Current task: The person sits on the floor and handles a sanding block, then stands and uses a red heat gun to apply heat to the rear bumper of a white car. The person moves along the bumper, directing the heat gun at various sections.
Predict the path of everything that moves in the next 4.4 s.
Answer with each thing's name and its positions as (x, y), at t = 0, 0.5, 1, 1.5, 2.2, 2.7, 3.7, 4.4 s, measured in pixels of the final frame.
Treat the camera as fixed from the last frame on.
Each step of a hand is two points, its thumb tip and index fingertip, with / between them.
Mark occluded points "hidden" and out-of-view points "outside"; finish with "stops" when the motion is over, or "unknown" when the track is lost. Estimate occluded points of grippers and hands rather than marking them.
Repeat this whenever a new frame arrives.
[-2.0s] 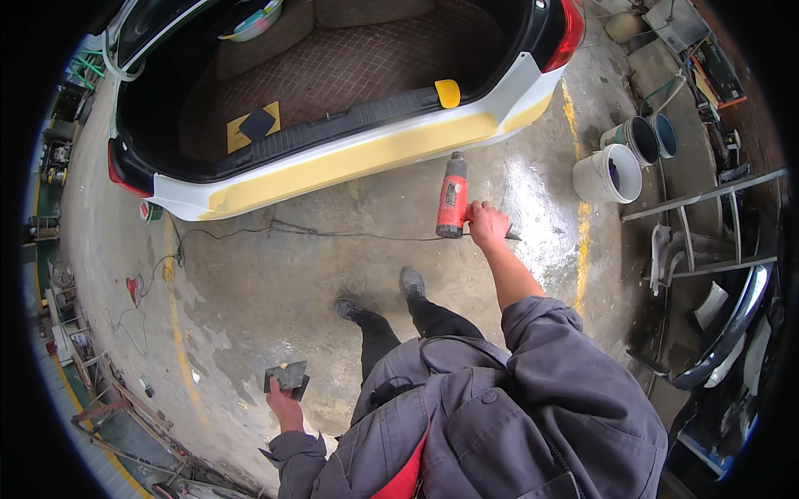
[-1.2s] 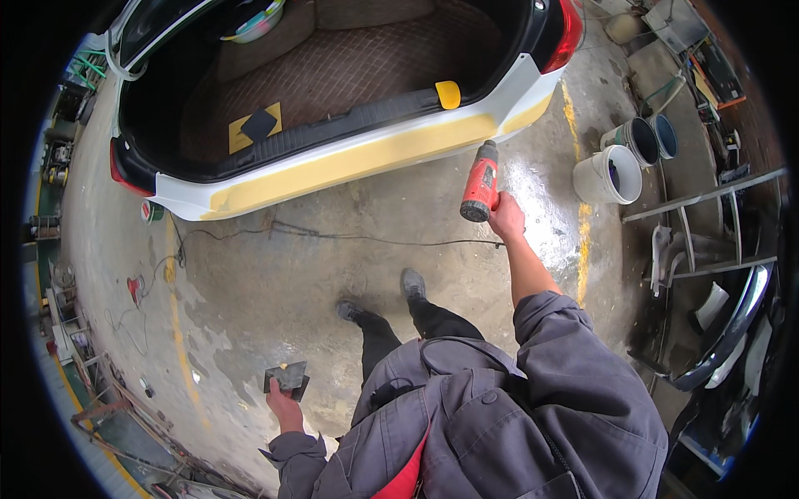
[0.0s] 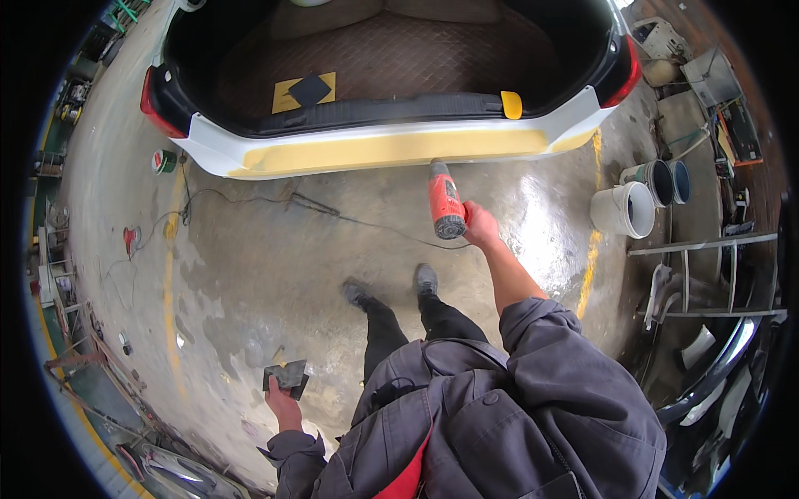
red heat gun: (446, 202) (395, 204) (342, 206) (295, 207) (259, 161) (263, 152) (279, 156) (257, 161)
metal putty scrapers: (286, 378) (274, 391) (262, 402) (260, 414) (260, 407) stops
left hand: (270, 375)/(274, 369) (258, 390)/(262, 385) (247, 403)/(252, 398) (246, 417)/(252, 412) (246, 408)/(252, 404) stops
right hand: (457, 219)/(464, 214) (411, 222)/(416, 212) (357, 224)/(360, 208) (303, 224)/(308, 210) (261, 193)/(263, 187) (264, 176)/(269, 182) (280, 178)/(283, 181) (260, 183)/(263, 184)

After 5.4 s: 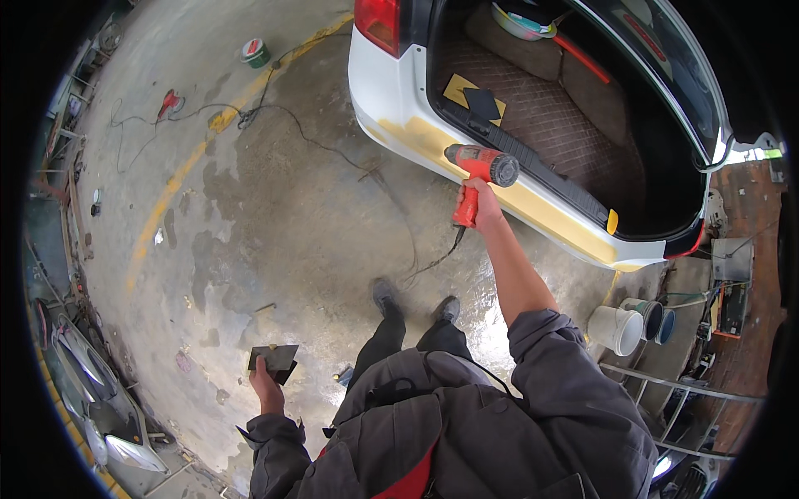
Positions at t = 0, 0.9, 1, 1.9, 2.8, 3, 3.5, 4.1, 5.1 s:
red heat gun: (478, 165) (448, 145) (450, 147) (437, 178) (380, 191) (393, 201) (436, 224) (481, 247) (548, 285)
metal putty scrapers: (275, 362) (275, 374) (275, 374) (273, 366) (266, 377) (267, 371) (271, 342) (313, 379) (406, 455)
left hand: (258, 357)/(263, 353) (259, 370)/(265, 367) (259, 370)/(266, 367) (258, 362)/(264, 359) (250, 374)/(256, 371) (252, 365)/(258, 363) (256, 334)/(261, 331) (299, 376)/(301, 370) (398, 462)/(395, 454)
right hand: (465, 183)/(463, 187) (438, 167)/(435, 168) (439, 170)/(436, 172) (433, 206)/(442, 197) (399, 215)/(403, 202) (413, 227)/(417, 213) (451, 252)/(456, 238) (494, 271)/(500, 257) (555, 306)/(560, 294)

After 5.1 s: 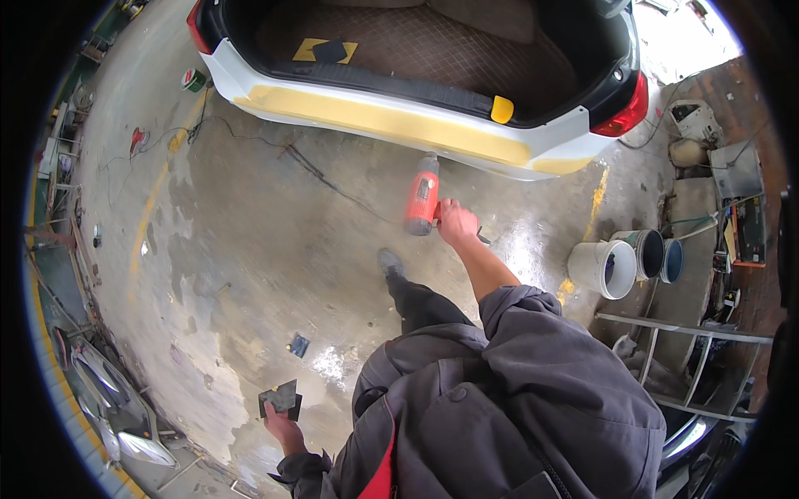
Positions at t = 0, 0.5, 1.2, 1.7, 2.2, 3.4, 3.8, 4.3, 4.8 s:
red heat gun: (423, 198) (467, 213) (563, 218) (602, 215) (588, 213) (596, 212) (588, 209) (576, 211) (584, 212)
metal putty scrapers: (281, 400) (316, 436) (345, 388) (365, 371) (373, 389) (370, 387) (364, 403) (388, 420) (379, 396)
left hand: (266, 404)/(272, 397) (303, 440)/(309, 432) (333, 392)/(335, 382) (351, 374)/(352, 366) (360, 391)/(359, 382) (358, 388)/(355, 380) (359, 404)/(348, 392) (388, 423)/(373, 408) (372, 396)/(372, 384)
right hand: (443, 223)/(446, 208) (484, 239)/(489, 226) (546, 233)/(546, 233) (586, 223)/(582, 217) (572, 224)/(570, 219) (579, 216)/(577, 213) (576, 212)/(574, 210) (565, 211)/(563, 209) (574, 224)/(571, 216)

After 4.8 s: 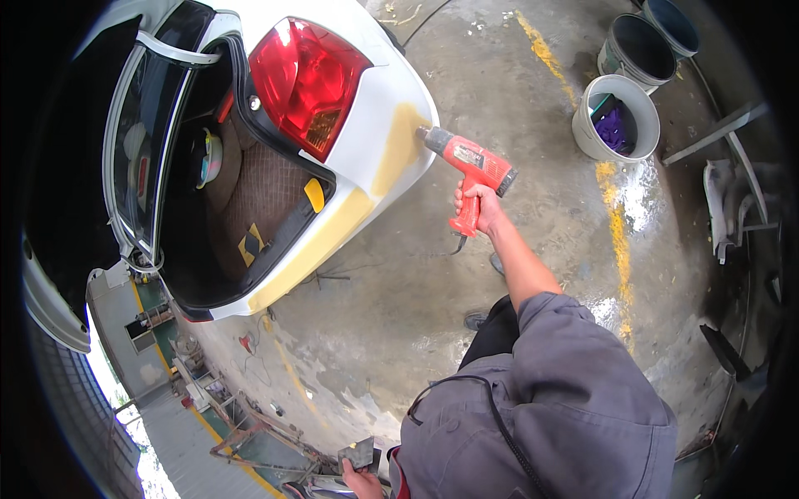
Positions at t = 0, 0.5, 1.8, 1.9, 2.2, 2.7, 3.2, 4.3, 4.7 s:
red heat gun: (471, 162) (477, 166) (468, 192) (468, 190) (465, 168) (457, 168) (438, 216) (459, 195) (460, 168)
metal putty scrapers: (360, 455) (355, 456) (358, 437) (359, 436) (365, 433) (361, 417) (344, 356) (340, 338) (341, 332)
left hand: (345, 459)/(356, 450) (346, 459)/(351, 451) (341, 439)/(349, 434) (342, 438)/(350, 433) (349, 436)/(356, 429) (345, 418)/(353, 412) (331, 350)/(336, 349) (326, 330)/(333, 329) (330, 323)/(337, 323)
right hand: (467, 193)/(461, 185) (469, 192)/(465, 186) (462, 223)/(459, 216) (461, 222)/(459, 214) (455, 205)/(453, 195) (447, 206)/(446, 197) (433, 254)/(434, 245) (448, 233)/(446, 223) (449, 204)/(445, 194)

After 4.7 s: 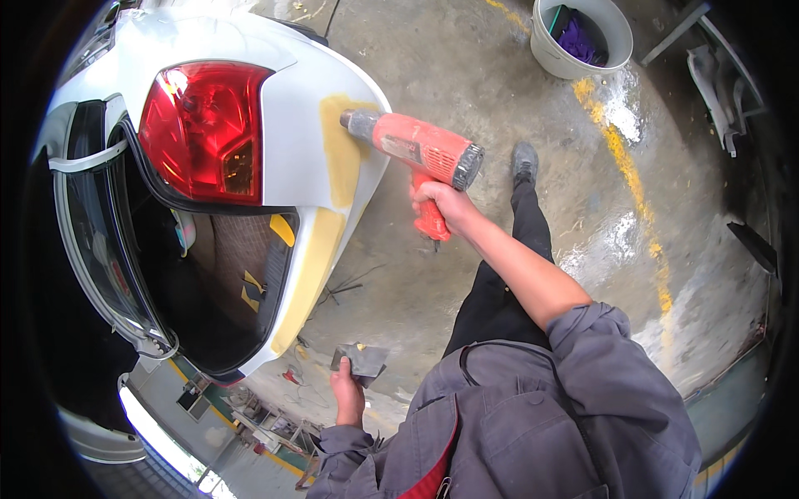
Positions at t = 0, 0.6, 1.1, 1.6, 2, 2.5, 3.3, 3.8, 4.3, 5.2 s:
red heat gun: (417, 146) (425, 166) (420, 202) (405, 221) (418, 163) (406, 155) (405, 223) (424, 197) (425, 145) (439, 129)
metal putty scrapers: (360, 362) (360, 360) (359, 362) (359, 364) (358, 363) (358, 362) (360, 365) (360, 363) (365, 356) (372, 349)
left hand: (344, 358)/(352, 353) (343, 356)/(352, 352) (342, 358)/(350, 351) (342, 360)/(349, 353) (343, 358)/(349, 352) (342, 357)/(350, 352) (345, 361)/(352, 356) (345, 358)/(354, 355) (350, 349)/(357, 344) (358, 342)/(365, 344)
right hand: (418, 193)/(411, 182) (426, 213)/(420, 199) (426, 244)/(422, 235) (417, 263)/(417, 262) (417, 211)/(414, 203) (408, 202)/(402, 193) (417, 262)/(418, 263) (428, 241)/(425, 235) (426, 194)/(419, 183) (440, 168)/(432, 158)

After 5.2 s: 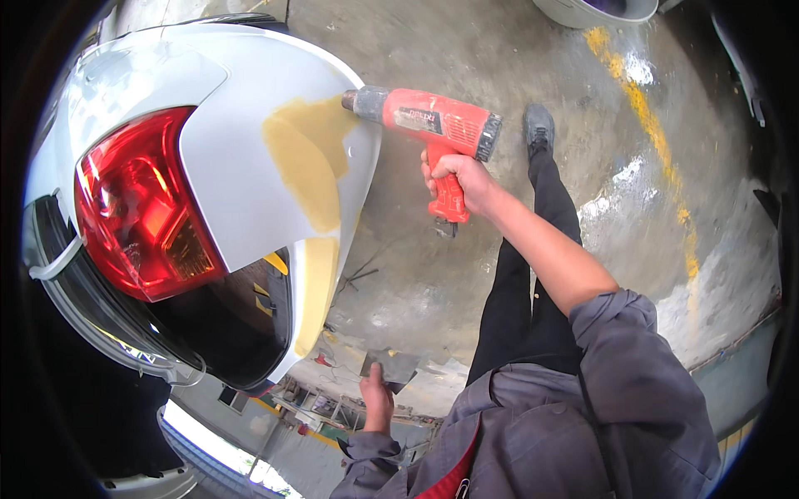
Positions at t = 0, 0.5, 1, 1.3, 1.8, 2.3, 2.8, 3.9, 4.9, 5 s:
red heat gun: (428, 120) (433, 123) (430, 150) (436, 132) (441, 146) (433, 161) (437, 132) (419, 139) (427, 162) (421, 150)
left hand: (374, 363)/(382, 363) (366, 363)/(372, 362) (369, 357)/(375, 363) (371, 359)/(375, 358) (371, 359)/(379, 362) (373, 355)/(380, 363) (373, 363)/(378, 373) (378, 365)/(381, 382) (380, 363)/(386, 377) (383, 365)/(389, 376)
right hand: (437, 173)/(426, 159) (441, 170)/(431, 159) (451, 203)/(437, 194) (446, 179)/(437, 169) (458, 195)/(445, 186) (454, 211)/(448, 206) (444, 174)/(437, 166) (439, 197)/(433, 192) (440, 224)/(434, 218) (434, 215)/(428, 206)

